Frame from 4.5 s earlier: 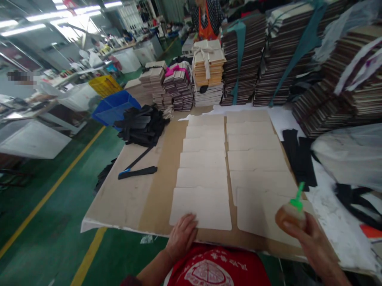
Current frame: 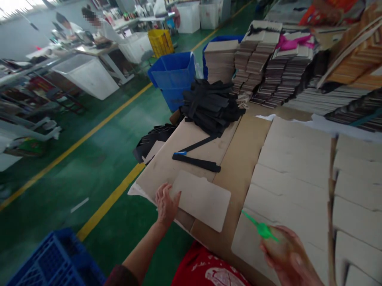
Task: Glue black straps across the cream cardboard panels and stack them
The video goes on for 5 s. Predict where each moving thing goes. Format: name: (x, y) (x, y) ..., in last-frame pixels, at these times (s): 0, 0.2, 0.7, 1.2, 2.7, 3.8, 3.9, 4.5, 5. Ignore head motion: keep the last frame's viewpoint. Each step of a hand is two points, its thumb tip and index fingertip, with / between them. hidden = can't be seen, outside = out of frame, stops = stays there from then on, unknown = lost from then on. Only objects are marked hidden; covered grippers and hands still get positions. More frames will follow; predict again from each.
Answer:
glue bottle with green nozzle: (278, 245) (260, 227) (235, 222) (228, 224) (227, 220) (198, 199) (197, 198) (189, 194) (189, 197)
left hand: (182, 194)/(176, 188) (204, 220)/(205, 206) (209, 224)/(214, 217) (209, 224)/(213, 217) (209, 225)/(212, 219) (181, 207)/(185, 202) stops
right hand: (284, 246)/(274, 229) (262, 229)/(263, 218) (229, 223)/(239, 215) (223, 224)/(232, 218) (223, 220)/(229, 214) (192, 199)/(202, 194) (191, 198)/(200, 193) (186, 196)/(190, 189) (186, 198)/(190, 191)

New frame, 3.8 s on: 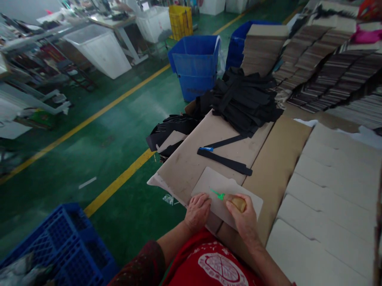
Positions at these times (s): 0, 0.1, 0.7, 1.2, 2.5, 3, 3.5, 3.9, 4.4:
glue bottle with green nozzle: (233, 202) (232, 200) (225, 195) (225, 198) outside outside outside outside outside
left hand: (209, 205)/(212, 201) (209, 206)/(213, 200) (209, 207)/(212, 201) (209, 207)/(212, 201) (272, 255)/(279, 250) (272, 255)/(278, 251) (271, 255)/(278, 251) (274, 254)/(280, 254) (282, 231)/(291, 231)
right hand: (229, 201)/(236, 196) (227, 199)/(234, 194) (221, 196)/(226, 190) (222, 199)/(225, 192) outside outside outside outside outside

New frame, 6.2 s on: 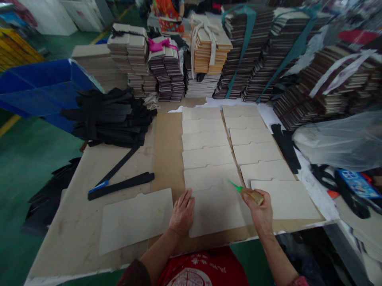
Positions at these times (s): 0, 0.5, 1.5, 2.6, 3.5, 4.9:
glue bottle with green nozzle: (251, 195) (247, 188) (229, 191) (212, 193) (215, 169) (207, 165)
left hand: (190, 207)/(195, 200) (190, 206)/(194, 201) (192, 207)/(195, 201) (192, 208)/(195, 202) (190, 178)/(193, 173) (189, 177)/(191, 171)
right hand: (246, 194)/(255, 192) (241, 188)/(249, 185) (224, 192)/(232, 186) (210, 195)/(212, 188) (209, 170)/(217, 165) (203, 166)/(209, 161)

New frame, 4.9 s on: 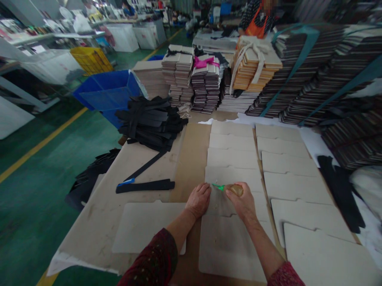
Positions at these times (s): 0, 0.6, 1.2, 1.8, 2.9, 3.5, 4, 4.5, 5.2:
glue bottle with green nozzle: (233, 189) (278, 198) (272, 193) (271, 194) (265, 169) (269, 167) (253, 164) (233, 162) (234, 163)
left hand: (210, 195)/(213, 189) (208, 193)/(212, 189) (208, 193)/(213, 189) (208, 193)/(213, 189) (211, 174)/(215, 169) stops
right hand: (230, 190)/(236, 185) (272, 196)/(281, 195) (268, 192)/(274, 189) (266, 193)/(273, 190) (260, 167)/(267, 165) (264, 167)/(270, 163) (249, 162)/(255, 161) (229, 163)/(234, 159) (230, 164)/(234, 159)

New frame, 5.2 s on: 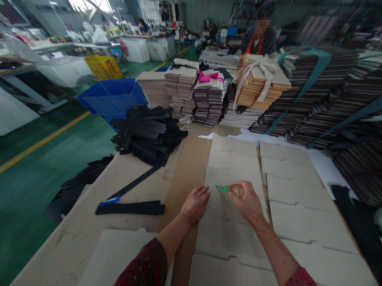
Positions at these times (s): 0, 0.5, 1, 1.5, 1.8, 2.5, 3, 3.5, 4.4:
glue bottle with green nozzle: (235, 190) (246, 181) (236, 167) (232, 162) (234, 162) (261, 172) (270, 171) (268, 169) (266, 154)
left hand: (208, 199)/(212, 195) (207, 186)/(211, 183) (211, 172)/(214, 169) stops
right hand: (231, 191)/(235, 185) (242, 177)/(247, 177) (231, 166)/(238, 163) (229, 163)/(233, 159) (230, 163)/(234, 159) (261, 166)/(269, 169) (264, 170)/(271, 168) (263, 169)/(269, 166) (261, 152)/(269, 152)

